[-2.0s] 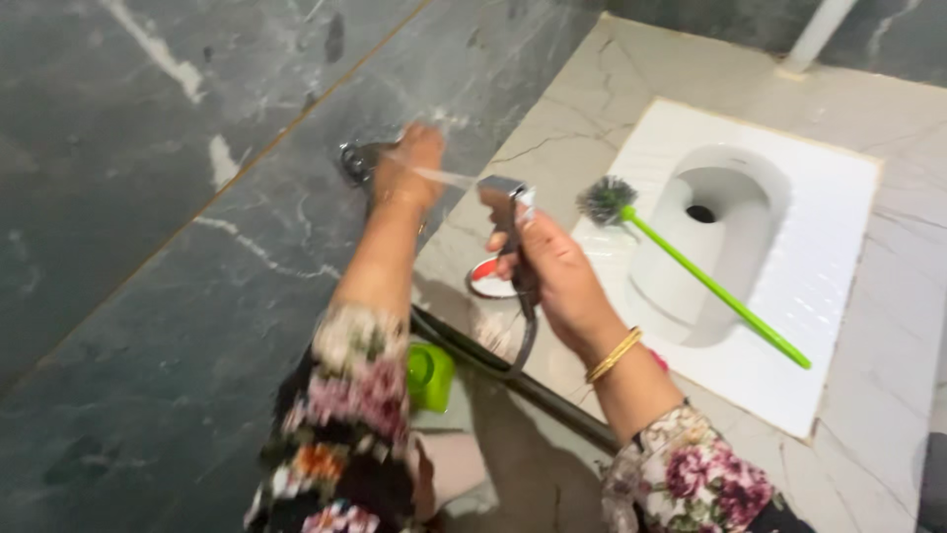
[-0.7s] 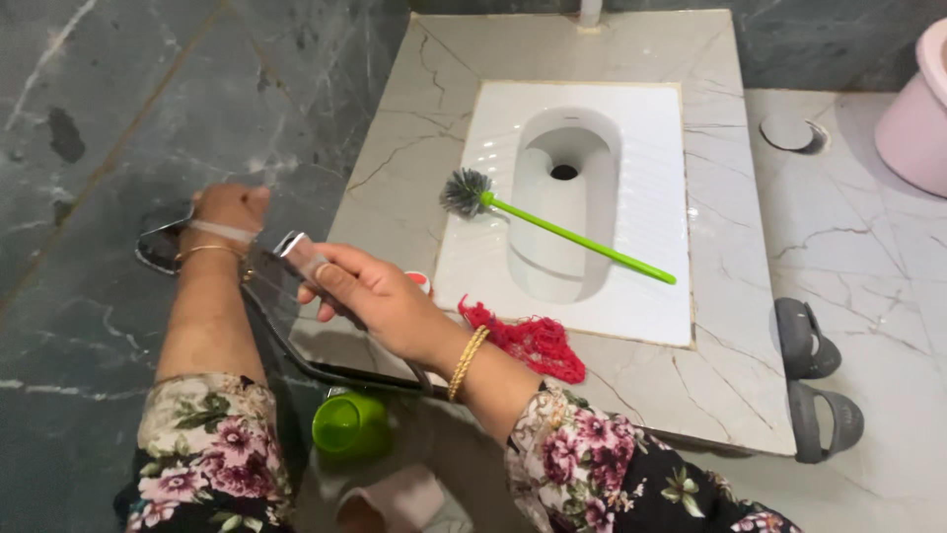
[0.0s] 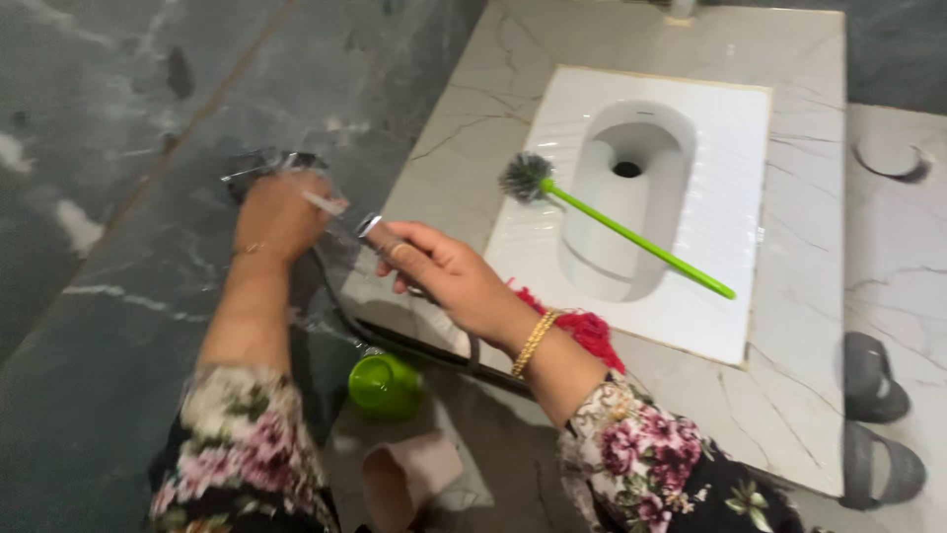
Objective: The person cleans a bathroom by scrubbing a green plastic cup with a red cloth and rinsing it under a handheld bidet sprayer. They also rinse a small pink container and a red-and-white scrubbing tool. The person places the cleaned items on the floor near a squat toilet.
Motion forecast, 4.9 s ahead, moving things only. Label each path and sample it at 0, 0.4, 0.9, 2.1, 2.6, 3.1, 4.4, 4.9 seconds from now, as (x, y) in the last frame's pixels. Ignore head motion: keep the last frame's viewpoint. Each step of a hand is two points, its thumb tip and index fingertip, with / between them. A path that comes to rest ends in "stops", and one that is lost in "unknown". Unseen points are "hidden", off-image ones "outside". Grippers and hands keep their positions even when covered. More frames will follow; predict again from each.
chrome handheld bidet sprayer: (379, 235) (386, 229) (372, 259) (371, 256) (410, 218) (386, 257) (407, 296) (383, 270)
red mesh cloth: (580, 332) (580, 332) (580, 332) (580, 332) (580, 332) (580, 332) (580, 332) (494, 341)
left hand: (340, 205)/(321, 202) (326, 226)/(330, 195) (273, 126)/(280, 125) (303, 153)/(244, 172) (289, 177)/(263, 185) (303, 152)/(320, 164) (468, 300)/(467, 296) (510, 335)/(513, 335)
right hand: (397, 255)/(371, 237) (410, 252)/(385, 237) (397, 278)/(373, 257) (394, 276)/(370, 256) (431, 232)/(419, 248) (407, 278)/(383, 254) (432, 306)/(421, 301) (406, 283)/(398, 296)

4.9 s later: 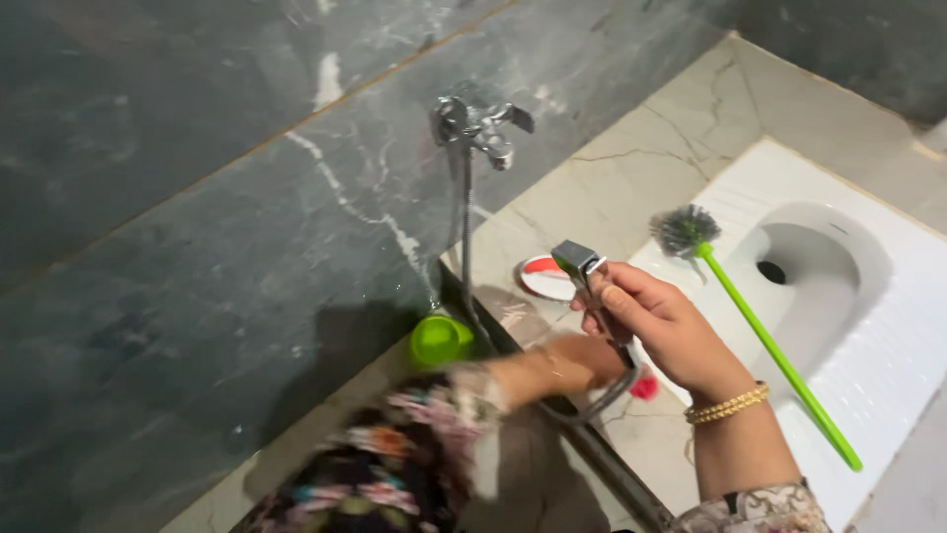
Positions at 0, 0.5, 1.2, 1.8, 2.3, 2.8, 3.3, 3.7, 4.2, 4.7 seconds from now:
chrome handheld bidet sprayer: (584, 269) (422, 271) (256, 429) outside outside outside (344, 457) (367, 435) (460, 360) (551, 367)
red mesh cloth: (642, 385) (296, 223) (63, 375) (49, 530) outside outside outside outside (288, 393) (403, 284)
left hand: (622, 381)/(619, 383) (344, 243)/(379, 203) (98, 342)/(174, 298) outside outside outside/(197, 524) outside/(134, 492) (141, 388)/(33, 414) (344, 402)/(361, 372) (459, 316)/(461, 308)
right hand: (605, 292)/(581, 299) (454, 275)/(426, 280) (306, 418)/(277, 385) (176, 532)/(152, 497) (269, 524)/(215, 527) outside/(301, 518) (372, 444)/(368, 425) (405, 427)/(383, 402) (487, 368)/(481, 351) (571, 372)/(565, 361)

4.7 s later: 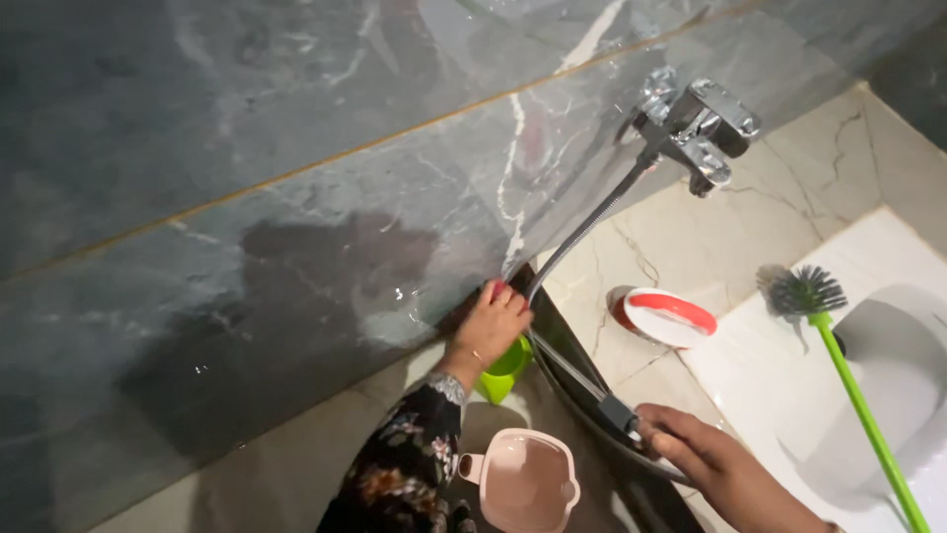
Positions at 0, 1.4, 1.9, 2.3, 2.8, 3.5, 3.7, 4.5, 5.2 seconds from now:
chrome handheld bidet sprayer: (626, 422) (582, 417) (592, 404) (658, 384) (709, 392) (767, 490) stops
red mesh cloth: (499, 289) (464, 359) (478, 355) (513, 385) (502, 377) (559, 410) (618, 383) outside (834, 359)
green plastic cup (toilet brush holder): (505, 367) (518, 344) (507, 346) (503, 351) (495, 354) (600, 425) (647, 458) outside (912, 496)
left hand: (519, 323)/(522, 314) (464, 338)/(476, 329) (488, 347)/(484, 332) (505, 378)/(512, 375) (493, 381)/(497, 369) (553, 397)/(573, 399) (603, 370)/(645, 379) outside (849, 371)/(797, 330)
right hand: (652, 438)/(640, 417) (606, 441)/(588, 420) (612, 432)/(599, 404) (662, 409)/(650, 387) (680, 402)/(713, 409) (632, 478)/(659, 363) (646, 481)/(716, 359) (919, 494)/outside (820, 470)/(933, 415)

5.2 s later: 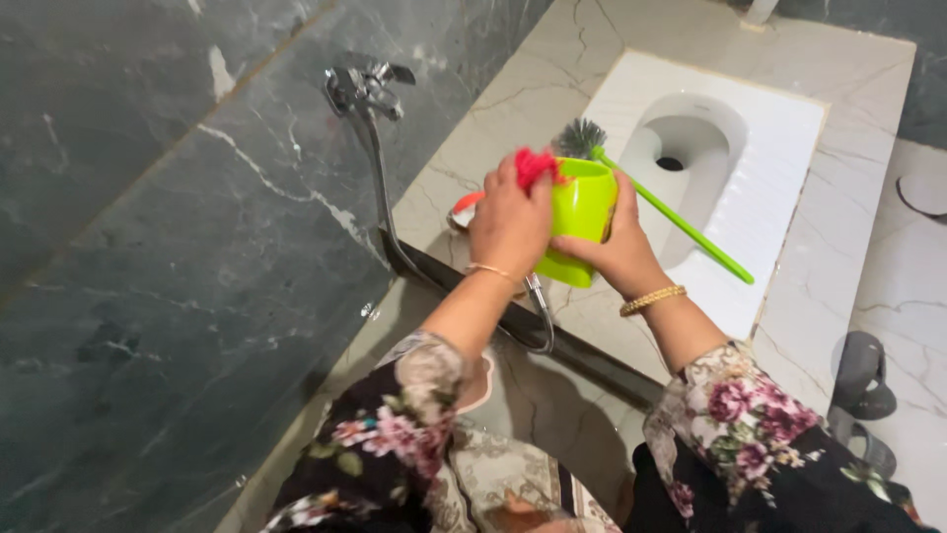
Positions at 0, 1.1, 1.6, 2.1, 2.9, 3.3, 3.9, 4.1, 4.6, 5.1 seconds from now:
red mesh cloth: (536, 167) (516, 123) (509, 126) (606, 150) (533, 138) (478, 131) (542, 120) (568, 117) (541, 116) (585, 136)
green plastic cup (toilet brush holder): (577, 216) (581, 186) (562, 198) (619, 194) (557, 217) (551, 192) (600, 176) (617, 163) (571, 213) (633, 169)
left hand: (536, 168)/(515, 164) (524, 133)/(530, 94) (509, 140)/(537, 153) (611, 181)/(606, 140) (502, 156)/(539, 167) (477, 138)/(476, 150) (551, 155)/(537, 121) (581, 154)/(567, 109) (529, 140)/(559, 151) (605, 180)/(591, 143)
right hand: (558, 240)/(605, 164) (617, 207)/(625, 128) (574, 232)/(616, 135) (597, 196)/(638, 154) (603, 222)/(581, 156) (561, 219)/(596, 166) (572, 207)/(643, 133) (585, 195)/(649, 140) (591, 250)/(645, 156) (613, 191)/(687, 152)

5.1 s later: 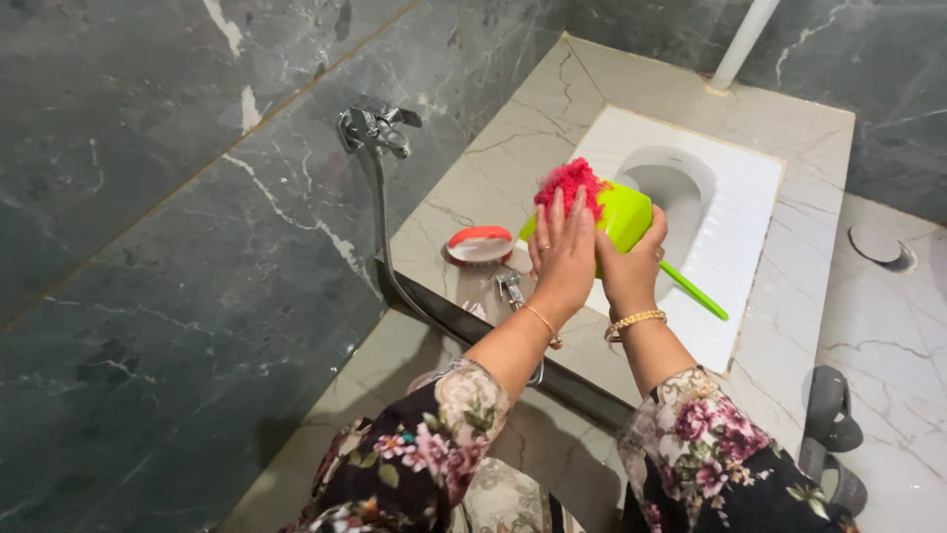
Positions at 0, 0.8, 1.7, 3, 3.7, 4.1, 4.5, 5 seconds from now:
red mesh cloth: (571, 187) (519, 193) (552, 191) (521, 170) (515, 187) (490, 210) (544, 221) (541, 268)
green plastic cup (toilet brush holder): (613, 218) (548, 262) (581, 241) (537, 243) (569, 230) (549, 240) (562, 239) (535, 268)
left hand: (588, 225)/(576, 192) (506, 194)/(540, 206) (557, 220)/(543, 186) (490, 176)/(529, 178) (501, 198)/(539, 210) (480, 193)/(483, 221) (537, 199)/(531, 195) (521, 216)/(499, 182)
right hand: (594, 236)/(659, 206) (579, 293)/(588, 205) (562, 261)/(607, 202) (549, 292)/(589, 188) (639, 232)/(577, 208) (610, 225)/(560, 218) (609, 222)/(541, 215) (597, 224)/(533, 245)

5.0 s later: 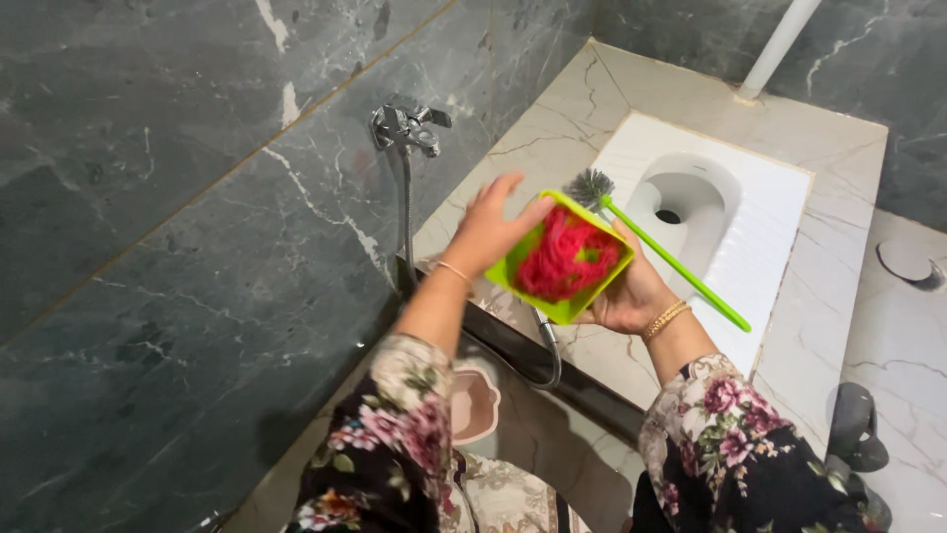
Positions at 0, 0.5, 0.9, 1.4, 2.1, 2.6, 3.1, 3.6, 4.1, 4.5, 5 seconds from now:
red mesh cloth: (565, 258) (563, 256) (562, 241) (564, 243) (566, 247) (567, 247) (568, 246) (519, 281) (563, 256) (580, 259) (568, 248)
green plastic cup (toilet brush holder): (559, 258) (548, 249) (544, 238) (556, 271) (557, 248) (575, 252) (550, 220) (549, 238) (553, 216) (555, 217) (585, 185)
left hand: (547, 206)/(525, 172) (518, 220)/(507, 208) (520, 211)/(503, 205) (572, 252)/(533, 222) (569, 235)/(528, 199) (592, 250)/(553, 208) (538, 200)/(500, 181) (533, 212)/(509, 184) (537, 197)/(504, 176) (531, 197)/(500, 179) (576, 208)/(504, 176)
right hand: (623, 214)/(557, 236) (616, 226)/(588, 243) (573, 250)/(578, 227) (561, 258)/(551, 263) (529, 276)/(565, 222) (547, 262)/(548, 248) (558, 273)/(573, 266) (539, 296)/(529, 296) (534, 294)/(518, 269) (532, 281)/(516, 262) (555, 251)/(564, 243)

